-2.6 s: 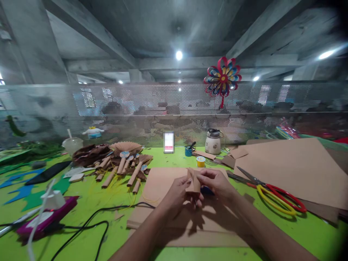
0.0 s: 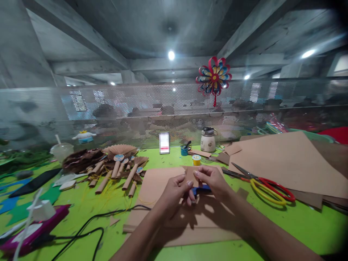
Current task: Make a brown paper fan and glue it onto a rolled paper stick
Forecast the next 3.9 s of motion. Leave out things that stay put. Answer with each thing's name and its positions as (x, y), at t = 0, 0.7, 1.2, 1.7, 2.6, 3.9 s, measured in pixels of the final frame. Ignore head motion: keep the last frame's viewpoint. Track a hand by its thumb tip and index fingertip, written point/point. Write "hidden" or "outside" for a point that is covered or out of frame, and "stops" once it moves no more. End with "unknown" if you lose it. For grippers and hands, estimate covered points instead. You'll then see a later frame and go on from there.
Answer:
small brown paper piece: (192, 176) (195, 179) (194, 179) (193, 179) (191, 169) (182, 172)
left hand: (196, 181)/(195, 187) (195, 180)/(192, 187) (188, 176)/(190, 184) (184, 176)/(187, 182) unknown
right hand: (195, 172)/(199, 180) (196, 168)/(203, 178) (195, 169)/(202, 178) (196, 169)/(202, 178) (200, 161)/(203, 171) (254, 186)/(252, 182)

